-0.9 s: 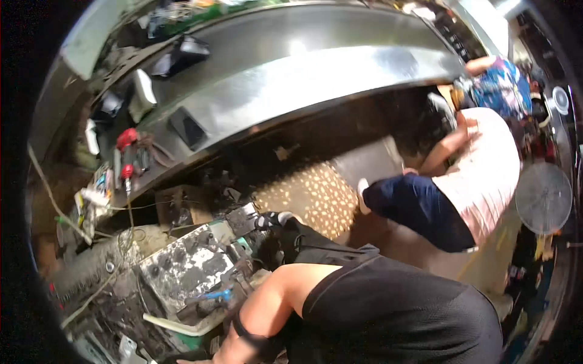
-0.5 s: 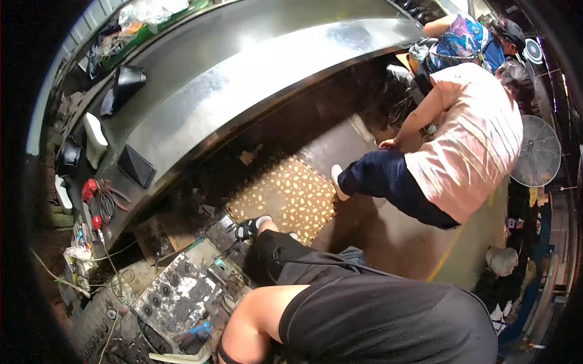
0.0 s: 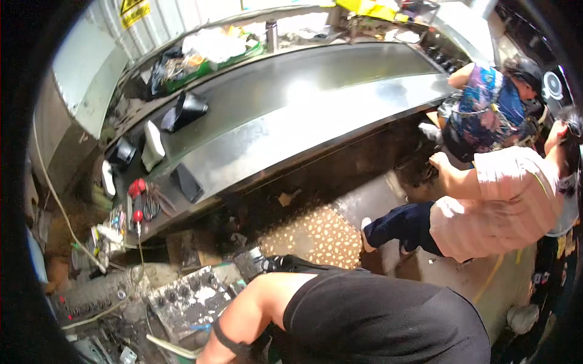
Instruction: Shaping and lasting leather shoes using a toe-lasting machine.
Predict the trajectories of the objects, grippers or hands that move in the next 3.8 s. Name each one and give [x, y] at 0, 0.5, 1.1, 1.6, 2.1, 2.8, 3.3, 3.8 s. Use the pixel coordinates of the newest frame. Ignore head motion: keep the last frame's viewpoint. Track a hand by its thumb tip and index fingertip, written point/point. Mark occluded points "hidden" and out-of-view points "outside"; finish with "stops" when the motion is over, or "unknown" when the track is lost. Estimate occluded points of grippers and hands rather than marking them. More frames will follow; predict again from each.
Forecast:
black leather shoe on a last: hidden hidden [246, 112] [325, 66] [352, 61] stops
left hand: [234, 286]/[232, 278] [226, 259]/[220, 251] [180, 195]/[177, 190] [148, 261]/[143, 261] [166, 207]/[159, 207] [178, 195]/[167, 195] [147, 277]/[137, 285] outside
right hand: outside outside [234, 133]/[233, 100] [336, 60]/[348, 69] [292, 101]/[291, 85] [289, 140]/[284, 126] [297, 137]/[290, 123] [298, 133]/[295, 126]

